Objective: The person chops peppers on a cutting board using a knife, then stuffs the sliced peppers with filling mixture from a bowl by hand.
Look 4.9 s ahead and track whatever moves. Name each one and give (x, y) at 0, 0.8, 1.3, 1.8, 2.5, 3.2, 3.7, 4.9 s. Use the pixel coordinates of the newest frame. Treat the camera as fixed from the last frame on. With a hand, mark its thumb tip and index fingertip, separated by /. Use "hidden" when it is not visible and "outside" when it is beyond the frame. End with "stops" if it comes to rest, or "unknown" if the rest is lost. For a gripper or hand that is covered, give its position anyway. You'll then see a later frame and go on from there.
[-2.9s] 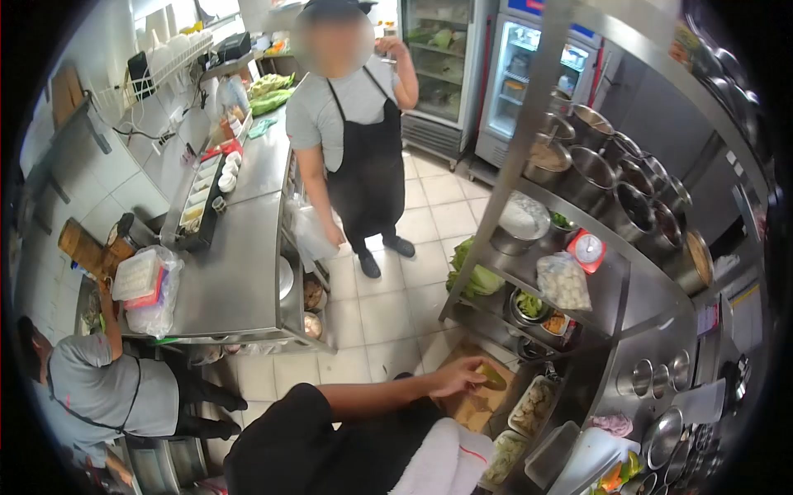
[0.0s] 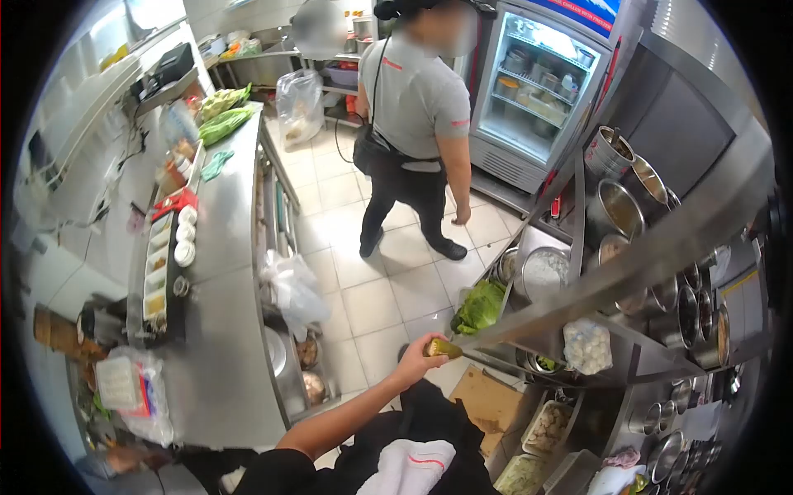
chef's knife with orange handle: hidden hidden hidden hidden hidden (400, 450) outside (598, 491)
yellow-green pepper piece: (444, 349) (354, 223) (341, 122) (323, 125) (412, 240) (510, 439) (618, 493) outside
left hand: (447, 356)/(446, 337) (358, 224)/(357, 218) (345, 124)/(342, 121) (327, 122)/(319, 126) (405, 233)/(413, 246) (501, 440)/(519, 443) (617, 489)/(625, 490) outside

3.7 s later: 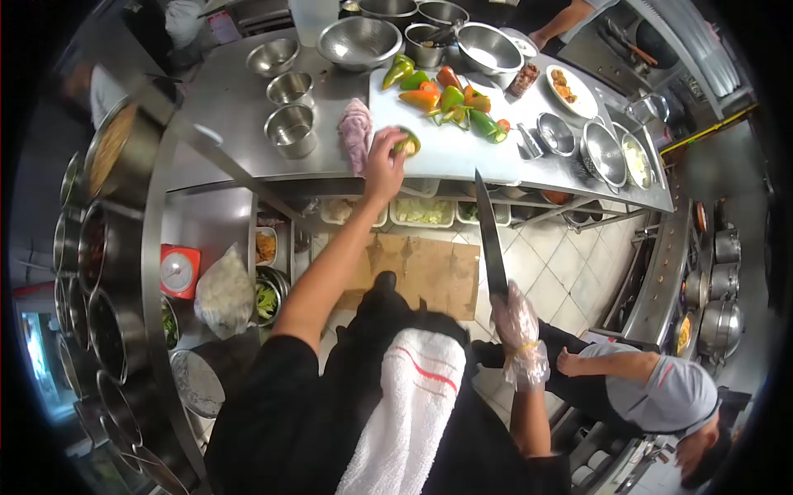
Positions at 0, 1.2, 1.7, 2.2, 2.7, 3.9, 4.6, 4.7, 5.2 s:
chef's knife with orange handle: (492, 247) (413, 141) (464, 174) (472, 154) hidden (459, 147) stops
yellow-green pepper piece: (406, 144) (424, 132) (407, 138) (410, 149) (422, 113) (556, 121) (388, 118) stops
yellow-green pepper half with seeds: hidden hidden (427, 125) (427, 125) (427, 125) (427, 125) (429, 126) (429, 131) (544, 110)
left hand: (400, 147)/(401, 133) (425, 145)/(425, 130) (409, 146)/(401, 131) (402, 126)/(403, 120) (412, 103)/(410, 105) (554, 116)/(556, 112) (418, 119)/(413, 112) (414, 120)/(411, 116) (543, 107)/(543, 102)
right hand: (498, 296)/(502, 292) (444, 164)/(442, 151) (495, 189)/(494, 177) (504, 158)/(501, 150) (480, 117)/(475, 101) (567, 131)/(560, 119) (519, 119)/(515, 113) (521, 119)/(518, 113) (543, 112)/(539, 102)

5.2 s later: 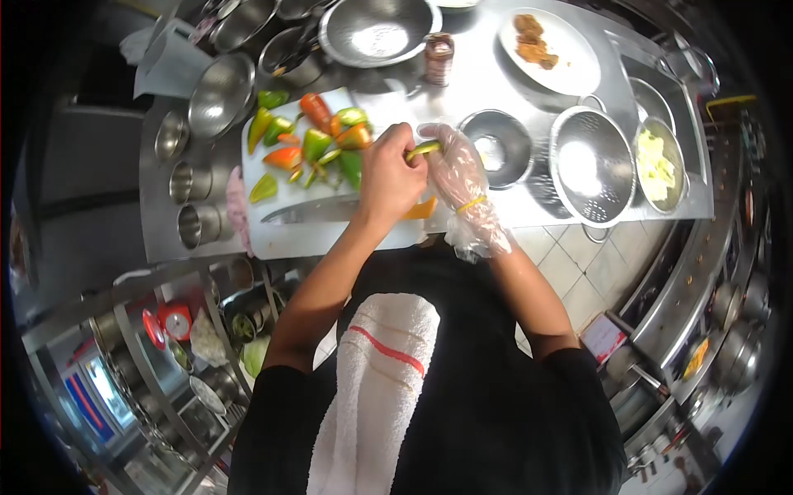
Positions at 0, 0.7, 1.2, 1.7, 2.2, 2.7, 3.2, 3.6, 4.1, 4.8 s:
chef's knife with orange handle: (332, 209) (332, 209) (332, 209) (332, 209) (332, 209) (332, 209) (338, 213) (370, 212) (356, 235) (362, 239)
yellow-green pepper half with seeds: (424, 150) (470, 144) (479, 126) (450, 137) (246, 165) (237, 171) stops
bright orange pepper: (284, 157) (284, 157) (284, 157) (284, 157) (284, 157) (287, 159) (292, 144) (296, 222) (293, 232) (271, 230)
left hand: (414, 152)/(407, 148) (464, 135)/(458, 133) (474, 130)/(470, 125) (421, 145)/(418, 139) (239, 191)/(232, 177) (288, 164)/(284, 142) (290, 153)/(286, 128) (295, 227)/(288, 210) (310, 238)/(297, 227) (290, 234)/(277, 223)
right hand: (428, 150)/(429, 126) (496, 140)/(497, 133) (502, 136)/(508, 141) (490, 150)/(497, 137) (378, 142)/(363, 132) (404, 181)/(394, 174) (376, 220)/(358, 208) (401, 228)/(410, 223) (392, 254)/(393, 241) (394, 244)/(396, 234)

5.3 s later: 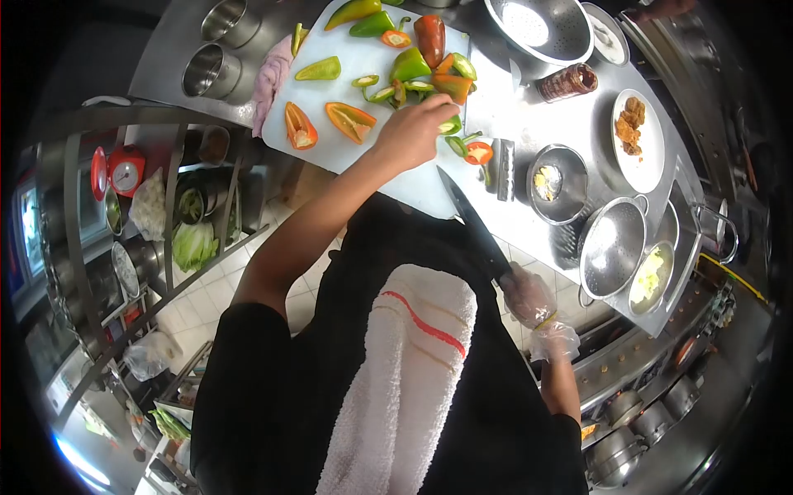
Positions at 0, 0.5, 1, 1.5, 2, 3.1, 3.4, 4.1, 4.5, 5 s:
chef's knife with orange handle: (477, 230) (455, 210) (427, 174) (440, 210) (375, 205) (378, 147) (356, 137) (360, 187) (390, 129) (374, 151)
long dark green pepper: (447, 121) (401, 161) (406, 159) (388, 132) (402, 114) stops
wide green pepper: (410, 66) (410, 66) (410, 66) (410, 66) (422, 68) (343, 138) (343, 134) (352, 83) stops
short green pepper: (372, 25) (372, 25) (372, 25) (372, 25) (372, 25) (372, 25) (372, 25) (346, 81) (332, 118) (330, 129)
left hand: (431, 131)/(454, 112) (411, 183)/(410, 164) (408, 186)/(411, 165) (390, 153)/(393, 133) (416, 78)/(419, 46) (344, 146)/(341, 125) (340, 149)/(336, 130) (385, 28)/(384, 7) (316, 127)/(327, 102) (325, 144)/(321, 125)
right hand: (506, 278)/(510, 273) (491, 260)/(493, 246) (450, 219)/(457, 206) (472, 261)/(476, 256) (408, 233)/(409, 226) (402, 196)/(409, 180) (377, 176)/(379, 163) (385, 215)/(386, 204) (410, 176)/(414, 159) (403, 203)/(409, 188)

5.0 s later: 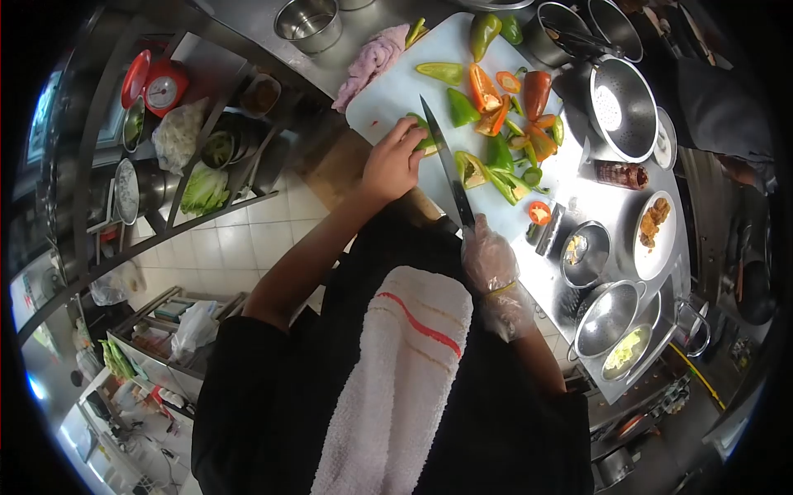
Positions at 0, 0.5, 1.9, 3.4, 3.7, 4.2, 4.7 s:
chef's knife with orange handle: (452, 173) (438, 164) (446, 158) (464, 219) (424, 196) (415, 163) (453, 146)
short green pepper: (421, 136) (424, 132) (477, 102) stops
long olive-green pepper: (483, 33) (483, 33) (410, 121) (457, 89) stops
small round green pepper: (511, 28) (511, 28) (511, 28) (511, 28) (520, 32) (526, 35) (420, 109)
left hand: (419, 151)/(425, 132) (410, 145)/(416, 129) (400, 158)/(411, 126) (434, 98)/(441, 85) (512, 31)/(532, 24) (531, 43)/(533, 22) (408, 119)/(416, 98)
right hand: (467, 232)/(475, 220) (454, 213)/(458, 207) (458, 210)/(463, 204) (479, 274)/(483, 265) (442, 246)/(450, 241) (416, 178)/(421, 173) (461, 197)/(471, 180)

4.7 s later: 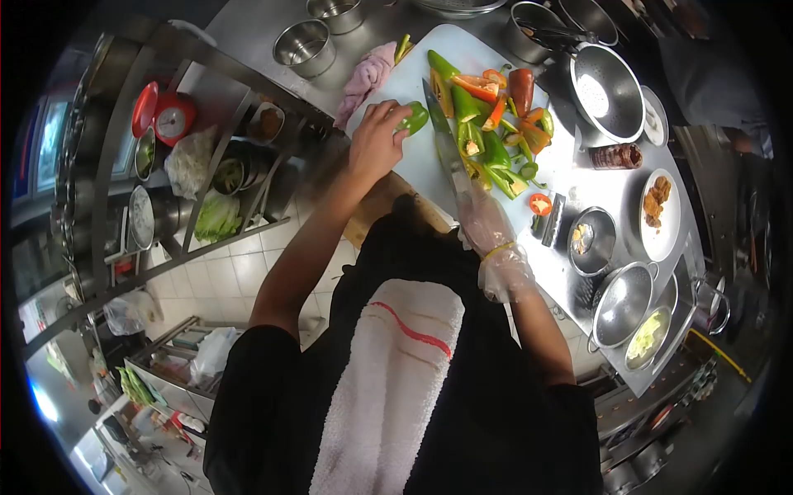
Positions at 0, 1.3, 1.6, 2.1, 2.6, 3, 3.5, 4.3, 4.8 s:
chef's knife with orange handle: (449, 148) (447, 201) (424, 192) (388, 161) (444, 142) (453, 164) (425, 132) (436, 188) (445, 212)
small round green pepper: (414, 118) (412, 86) (415, 78) (420, 65) (426, 53) stops
dark red pepper: (520, 90) (520, 90) (521, 101) (459, 74) (402, 148) (422, 152) (414, 152) (401, 103) (424, 99)
left hand: (403, 128)/(408, 106) (412, 76)/(422, 55) (519, 84)/(544, 82) (465, 86)/(471, 55) (405, 161)/(396, 131) (423, 170)/(421, 146) (411, 172)/(408, 150) (392, 117)/(394, 96) (527, 146)/(538, 138)
right hand: (461, 196)/(469, 180) (466, 244)/(465, 239) (446, 230)/(453, 230) (393, 189)/(391, 177) (435, 184)/(433, 171) (463, 221)/(473, 212) (436, 188)/(443, 177) (450, 224)/(458, 216) (463, 249)/(469, 243)

